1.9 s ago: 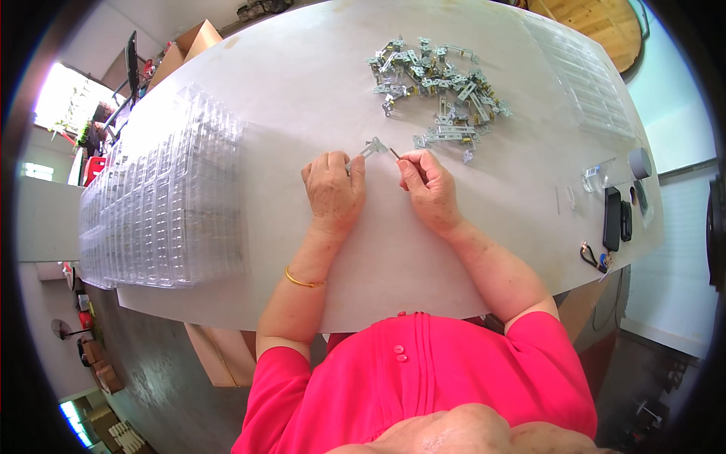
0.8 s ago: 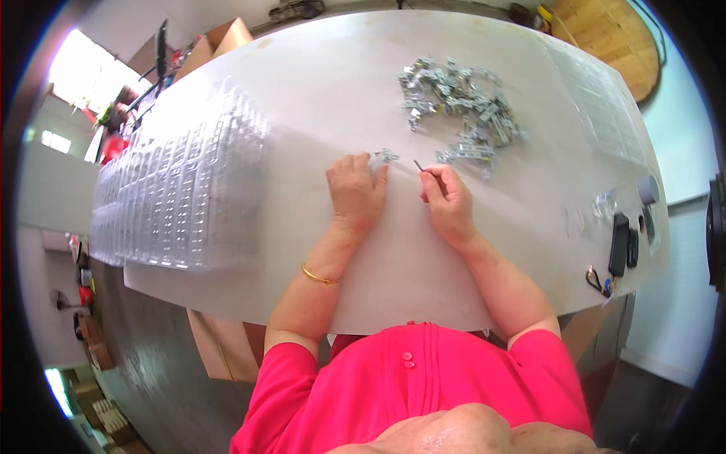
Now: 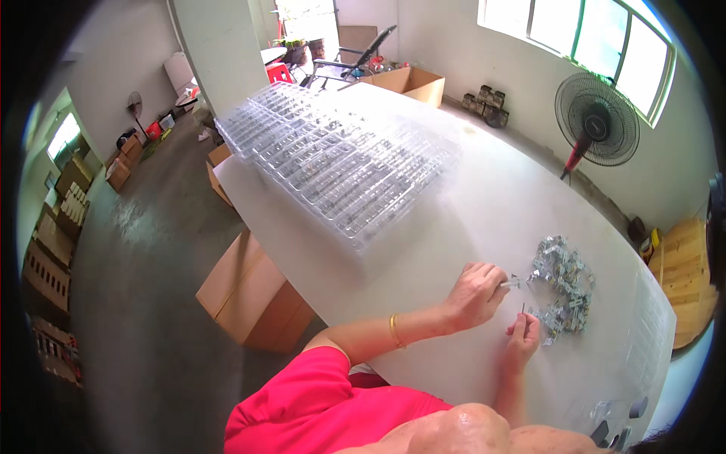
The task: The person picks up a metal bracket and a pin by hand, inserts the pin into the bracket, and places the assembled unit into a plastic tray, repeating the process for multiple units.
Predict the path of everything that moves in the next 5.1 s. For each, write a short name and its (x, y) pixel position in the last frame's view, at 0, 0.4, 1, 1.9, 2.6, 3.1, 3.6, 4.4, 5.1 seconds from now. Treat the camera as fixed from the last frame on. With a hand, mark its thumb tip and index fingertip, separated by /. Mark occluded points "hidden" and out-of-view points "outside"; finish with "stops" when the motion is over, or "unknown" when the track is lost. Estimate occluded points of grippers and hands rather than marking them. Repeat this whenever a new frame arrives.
silver metal bracket: (505, 284) (384, 122) (359, 119) hidden hidden hidden hidden hidden hidden
thin metal pin: (523, 310) (524, 308) (521, 311) (516, 314) (471, 318) stops
silver metal bracket: (541, 319) (541, 319) (541, 319) (541, 319) (541, 319) (542, 321) (523, 309) (517, 313) (517, 313)
left hand: (504, 287)/(502, 280) (379, 127)/(375, 128) (359, 119)/(352, 118) (365, 108)/(359, 105) (541, 304)/(544, 300) (526, 319)/(533, 310) (532, 284)/(535, 281) (535, 292)/(539, 282) (541, 251)/(537, 242)
right hand: (522, 315)/(518, 317) (523, 315)/(519, 316) (520, 318)/(517, 319) (514, 318)/(511, 319) (473, 326)/(474, 325) (475, 325)/(477, 317) (470, 327)/(472, 326) stops

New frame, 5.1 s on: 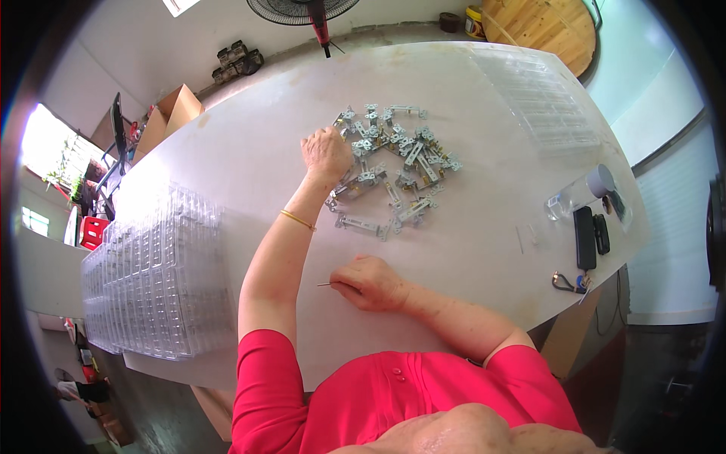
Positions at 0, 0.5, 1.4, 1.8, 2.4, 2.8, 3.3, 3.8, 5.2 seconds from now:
silver metal bracket: (408, 110) (408, 110) (408, 110) (408, 110) (408, 110) (408, 110) (410, 112) (405, 126) (405, 126)
left hand: (342, 142)/(332, 139) (339, 155)/(333, 155) (309, 155)/(302, 158) (341, 141)/(335, 139) (383, 156)/(386, 147) (408, 159)/(406, 151) (403, 117)/(405, 109) (424, 155)/(425, 153) (417, 175)/(419, 174)

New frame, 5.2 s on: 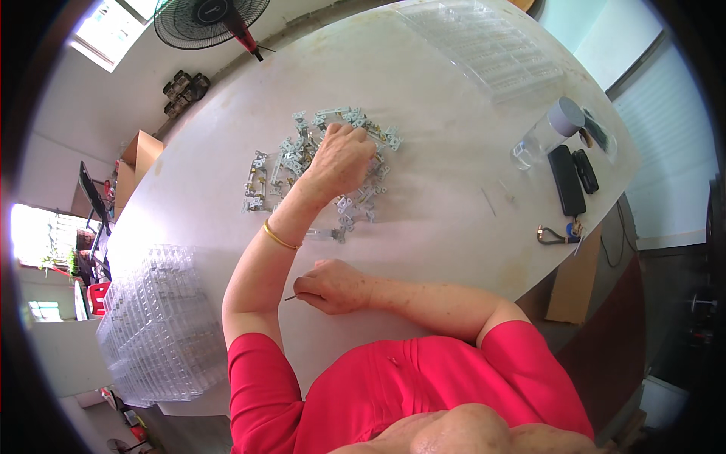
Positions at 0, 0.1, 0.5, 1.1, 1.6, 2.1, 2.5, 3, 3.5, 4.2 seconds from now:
thin metal pin: (292, 297) (292, 297) (297, 295) (296, 294) (293, 298) (297, 294) (297, 293) (297, 292) (298, 285) (302, 246)
silver metal bracket: (252, 175) (252, 175) (252, 175) (252, 175) (252, 175) (252, 169) (254, 169) (238, 152) (244, 164) (283, 256)
left hand: (362, 161)/(364, 159) (362, 161)/(365, 159) (384, 143)/(380, 140) (381, 143)/(377, 140) (315, 130)/(326, 113) (255, 165)/(247, 171) (253, 173)/(251, 175) (243, 157)/(240, 158) (254, 159)/(261, 151) (290, 249)/(296, 228)
right hand: (304, 296)/(306, 294) (304, 297)/(305, 294) (305, 297)/(303, 295) (305, 295)/(301, 292) (304, 300)/(307, 296) (309, 295)/(310, 292) (311, 295)/(310, 291) (311, 293)/(309, 290) (310, 287)/(309, 284) (311, 255)/(311, 253)

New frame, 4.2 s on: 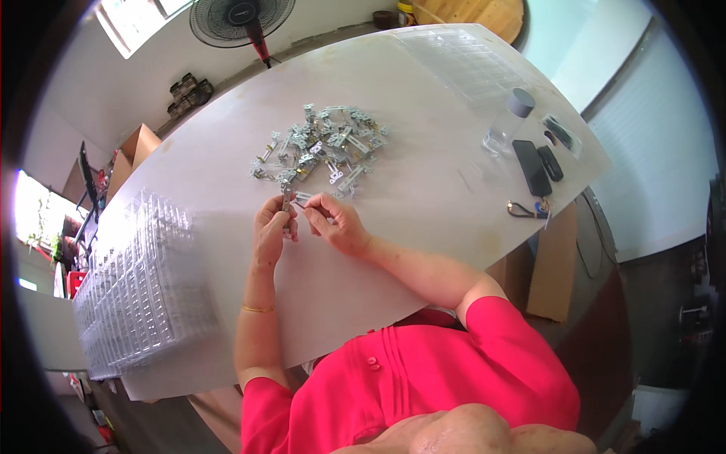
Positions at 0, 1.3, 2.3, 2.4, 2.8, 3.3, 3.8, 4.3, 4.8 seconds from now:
silver metal bracket: (286, 204) (285, 211) (298, 219) (300, 225) (278, 208) (287, 206) (288, 214) (298, 214) (285, 214)
left hand: (287, 214)/(295, 197) (303, 211)/(297, 196) (307, 220)/(306, 202) (311, 221)/(311, 204) (294, 207)/(292, 199) (287, 214)/(285, 199) (281, 215)/(280, 200) (280, 214)/(283, 202) (280, 226)/(278, 214)
right hand: (308, 214)/(308, 213) (313, 204)/(314, 206) (311, 201)/(312, 199) (314, 193)/(316, 192) (318, 194)/(319, 198) (308, 204)/(311, 203) (300, 202)/(305, 201) (289, 203)/(284, 205) (286, 198)/(289, 198)

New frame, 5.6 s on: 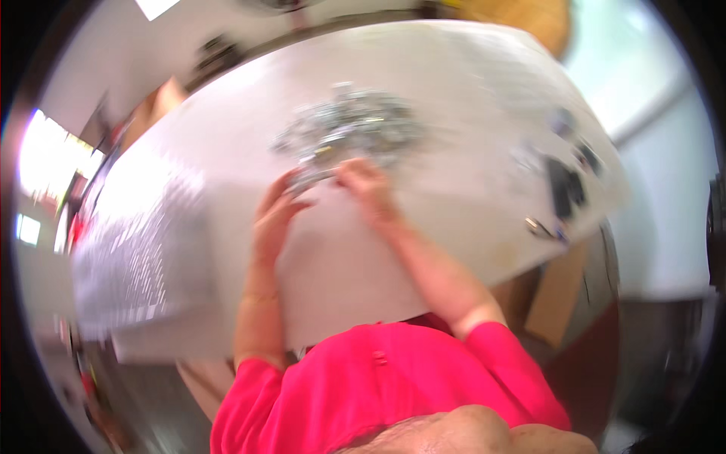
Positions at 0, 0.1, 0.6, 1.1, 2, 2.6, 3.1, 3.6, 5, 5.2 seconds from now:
thin metal pin: hidden hidden hidden (317, 187) (321, 196) (318, 202) (315, 192) (318, 193) (334, 178) (332, 176)
silver metal bracket: (312, 178) (322, 177) (310, 189) (299, 193) (305, 203) (301, 205) (298, 207) (300, 205) (321, 197) (321, 198)
left hand: (287, 195)/(294, 172) (298, 191)/(302, 165) (286, 184)/(303, 175) (288, 186)/(304, 196) (303, 201)/(305, 205) (300, 205)/(304, 216) (289, 193)/(302, 204) (293, 195)/(303, 206) (316, 208)/(317, 204) (317, 209)/(322, 208)
right hand: (341, 171)/(338, 175) (347, 167)/(342, 171) (337, 190)/(334, 193) (324, 194)/(322, 192) (322, 201)/(322, 191) (320, 188)/(321, 185) (323, 198)/(324, 196) (325, 196)/(327, 194) (335, 180)/(333, 186) (336, 177)/(333, 181)

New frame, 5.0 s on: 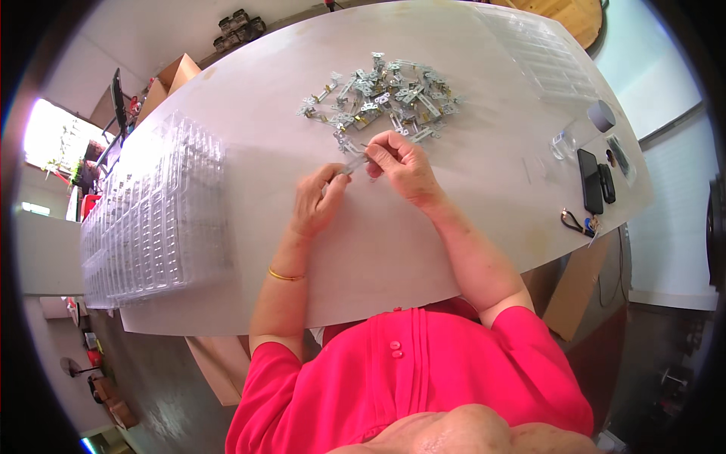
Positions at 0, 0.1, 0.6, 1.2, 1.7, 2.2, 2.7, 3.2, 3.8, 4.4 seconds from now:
thin metal pin: (366, 146) (364, 144) (357, 150) (352, 157) (339, 170) (352, 178) (352, 174) (359, 161) (303, 274) (297, 285)
silver metal bracket: (352, 166) (352, 167) (338, 163) (324, 157) (298, 154) (305, 151) (311, 144) (183, 184) (117, 248) (123, 249)
left hand: (346, 177)/(347, 174) (347, 178)/(352, 178) (347, 169)/(339, 164) (329, 165)/(320, 159) (299, 156)/(294, 166) (310, 155)/(303, 162) (315, 154)/(306, 154) (189, 199)/(182, 203) (119, 257)/(117, 257) (125, 259)/(126, 258)
right hand: (368, 149)/(365, 155) (369, 146)/(366, 149) (366, 156)/(366, 151) (361, 165)/(363, 163) (349, 175)/(351, 172) (360, 182)/(360, 180) (359, 177)/(359, 177) (367, 165)/(366, 168) (307, 272)/(304, 272) (305, 283)/(301, 280)

